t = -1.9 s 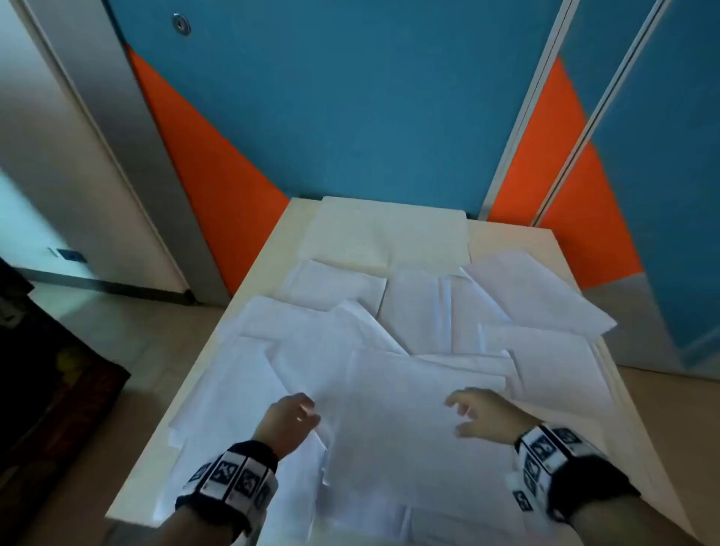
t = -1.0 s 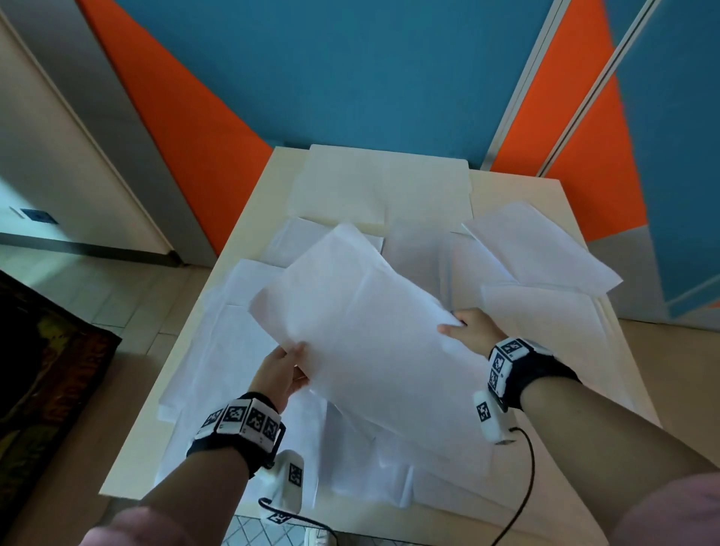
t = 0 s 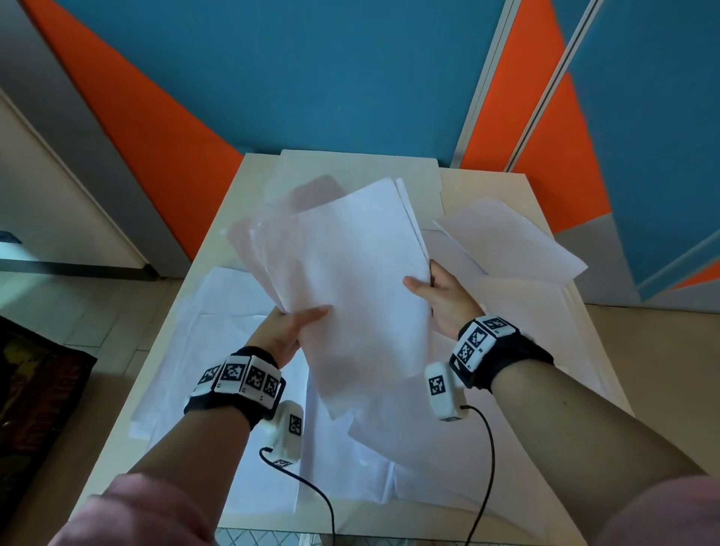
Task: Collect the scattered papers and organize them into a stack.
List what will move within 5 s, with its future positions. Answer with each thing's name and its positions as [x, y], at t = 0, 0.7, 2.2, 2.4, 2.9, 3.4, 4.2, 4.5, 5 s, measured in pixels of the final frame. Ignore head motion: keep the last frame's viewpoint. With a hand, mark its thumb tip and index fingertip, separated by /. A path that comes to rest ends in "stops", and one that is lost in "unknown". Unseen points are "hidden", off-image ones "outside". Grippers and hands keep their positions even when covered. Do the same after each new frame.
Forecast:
stack of white paper sheets: [343, 287] [327, 300] [385, 319] [380, 350] [409, 324] [390, 328] [404, 318] [345, 332] [331, 346]
white paper sheets: [450, 445] [458, 425] hidden hidden hidden hidden hidden hidden hidden
white paper sheets: [208, 355] [208, 355] [208, 355] [208, 355] [242, 397] [239, 408] [238, 333] [296, 350] hidden
left hand: [331, 309]/[328, 289] [296, 298]/[285, 291] [323, 271]/[349, 297] [336, 298]/[347, 309] [219, 380]/[176, 357] [194, 377]/[184, 371] [192, 322]/[192, 318] [262, 333]/[260, 328] [291, 327]/[291, 326]
right hand: [396, 280]/[399, 268] [465, 380]/[465, 339] [437, 312]/[429, 302] [427, 332]/[420, 312] [451, 328]/[446, 310] [431, 329]/[427, 308] [438, 321]/[435, 302] [416, 311]/[410, 300] [367, 316]/[372, 305]

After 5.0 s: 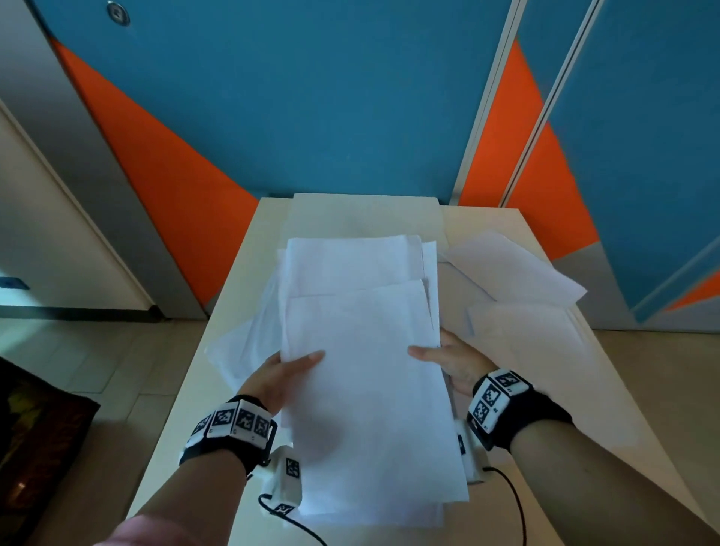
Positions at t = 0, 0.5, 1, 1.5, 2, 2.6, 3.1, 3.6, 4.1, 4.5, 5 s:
stack of white paper sheets: [366, 371] [334, 373] [342, 367] [387, 354] [391, 353] [367, 351] [422, 351] [393, 357] [374, 352] [368, 355] [389, 350]
white paper sheets: [540, 349] [540, 349] [540, 349] [513, 362] [516, 379] [517, 324] [436, 351] hidden hidden hidden hidden
white paper sheet: [512, 270] [512, 270] [512, 270] [512, 270] [512, 270] [512, 270] [512, 270] [512, 270] [529, 273] [485, 230] [413, 313]
left hand: [326, 356]/[322, 356] [293, 356]/[281, 355] [302, 361]/[290, 362] [350, 346]/[338, 347] [359, 344]/[347, 343] [329, 347]/[318, 348] [371, 315]/[377, 331] [357, 352]/[352, 345] [334, 354]/[334, 349] [337, 356]/[333, 349] [339, 342]/[336, 342]
right hand: [399, 341]/[399, 332] [430, 363]/[425, 351] [455, 389]/[441, 343] [535, 355]/[551, 348] [544, 376]/[556, 357] [560, 323]/[554, 317] [476, 338]/[468, 331] [503, 323]/[513, 308] [524, 312]/[510, 305] [507, 260]/[505, 243] [453, 361]/[449, 347]

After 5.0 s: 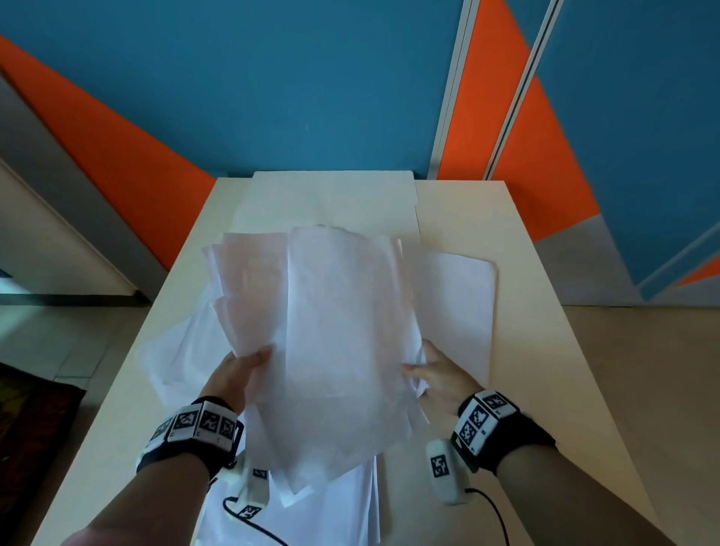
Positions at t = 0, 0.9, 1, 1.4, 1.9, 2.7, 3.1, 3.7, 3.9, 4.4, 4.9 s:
stack of white paper sheets: [326, 355] [250, 383] [245, 384] [244, 387] [305, 375] [383, 355] [425, 341] [446, 356] [442, 354] [406, 373] [460, 339]
white paper sheets: [456, 304] [406, 310] [401, 309] [412, 299] [294, 365] hidden hidden hidden hidden hidden hidden
white paper sheets: [321, 512] [321, 512] [321, 512] [321, 512] [321, 512] [321, 512] [298, 442] [266, 386] [323, 374] [394, 383] hidden
left hand: [268, 347]/[269, 345] [204, 387]/[201, 381] [199, 390]/[195, 385] [194, 393]/[191, 386] [246, 368]/[246, 364] [326, 357]/[325, 343] [283, 402]/[230, 383] [228, 342]/[223, 338] [278, 333]/[274, 334] [344, 325]/[328, 320] [312, 288]/[276, 271]
right hand: [396, 366]/[398, 348] [426, 347]/[473, 333] [425, 350]/[454, 338] [428, 342]/[438, 346] [363, 401]/[370, 366] [414, 358]/[422, 346] [458, 364]/[458, 343] [478, 377]/[485, 356] [458, 371]/[462, 351] [442, 368]/[440, 344] [503, 349]/[501, 335]

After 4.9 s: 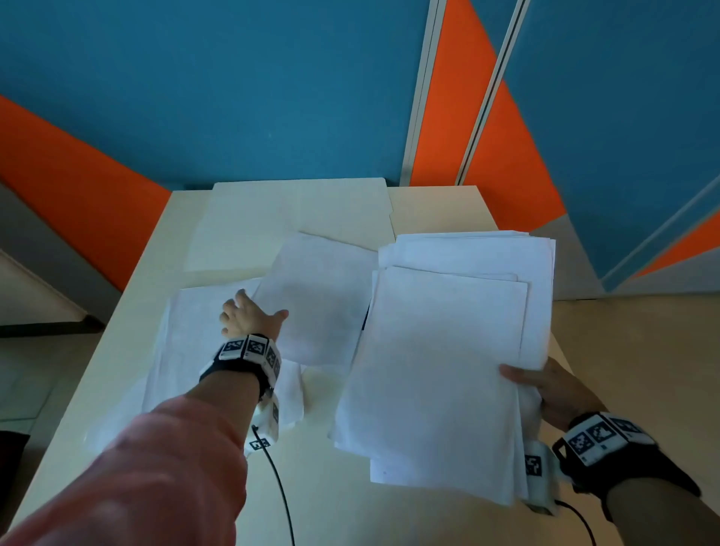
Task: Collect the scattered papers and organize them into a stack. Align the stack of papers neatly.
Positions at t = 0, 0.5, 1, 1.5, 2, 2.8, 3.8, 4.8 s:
stack of white paper sheets: [448, 360] [444, 358] [420, 376] [412, 405] [401, 413] [406, 418] [337, 249] [291, 248]
white paper sheet: [317, 298] [318, 290] [254, 342] [236, 369] [239, 418] [214, 325] hidden hidden
white paper sheets: [197, 343] [197, 343] [197, 343] [240, 422] [242, 461] [227, 360] hidden hidden
left hand: [285, 313]/[243, 296] [260, 322]/[256, 331] [205, 383]/[177, 367] [176, 392]/[164, 401] [187, 440]/[161, 412] [148, 356]/[144, 333] [283, 316]/[271, 301] [232, 288]/[223, 286]
right hand: [493, 371]/[488, 353] [500, 368]/[485, 350] [476, 386]/[464, 360] [471, 426]/[454, 385] [458, 442]/[448, 399] [457, 444]/[453, 393] [400, 315]/[405, 299] [365, 296]/[373, 255]

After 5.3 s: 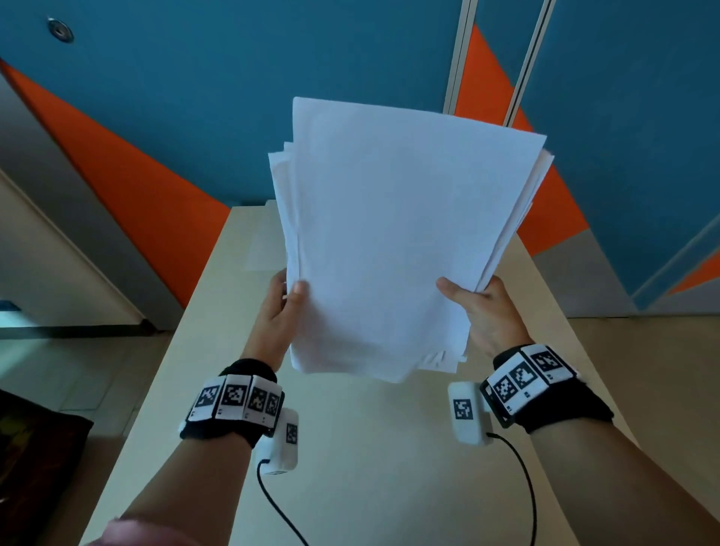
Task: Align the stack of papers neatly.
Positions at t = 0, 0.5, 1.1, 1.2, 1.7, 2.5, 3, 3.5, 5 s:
stack of white paper sheets: [394, 236] [383, 264] [375, 299] [376, 300] [360, 265] [363, 294] [367, 329] [368, 336] [365, 320]
left hand: [306, 280]/[310, 273] [338, 311]/[322, 275] [337, 303]/[326, 280] [334, 295]/[322, 286] [305, 286]/[327, 292] [304, 304]/[297, 285] [296, 315]/[250, 270] [300, 320]/[296, 285] [287, 309]/[290, 303]
right hand: [435, 279]/[442, 281] [437, 294]/[435, 289] [402, 328]/[414, 307] [405, 324]/[417, 306] [424, 318]/[416, 302] [426, 303]/[433, 291] [462, 272]/[454, 283] [453, 285]/[456, 289] [439, 329]/[440, 330]

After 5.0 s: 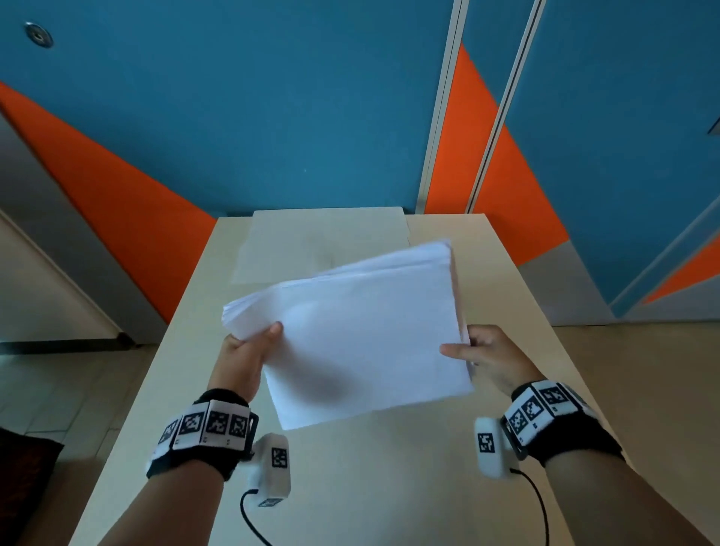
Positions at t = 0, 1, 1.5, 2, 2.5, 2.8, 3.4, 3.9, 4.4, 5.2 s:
stack of white paper sheets: [360, 338] [361, 330] [371, 334] [372, 328] [374, 302] [379, 310] [343, 283] [361, 315] [361, 330] [358, 280]
left hand: [279, 326]/[283, 320] [320, 314]/[283, 272] [316, 302]/[315, 273] [333, 307]/[329, 287] [340, 310]/[334, 290] [340, 316]/[336, 310] [292, 313]/[294, 309] [308, 323]/[305, 304] [311, 345]/[304, 329] [304, 337]/[290, 322]
right hand: [436, 346]/[436, 347] [402, 310]/[412, 279] [448, 276]/[453, 259] [405, 317]/[410, 295] [411, 305]/[419, 294] [405, 331]/[414, 311] [419, 304]/[414, 300] [420, 301]/[427, 293] [416, 336]/[424, 321] [404, 291]/[403, 288]

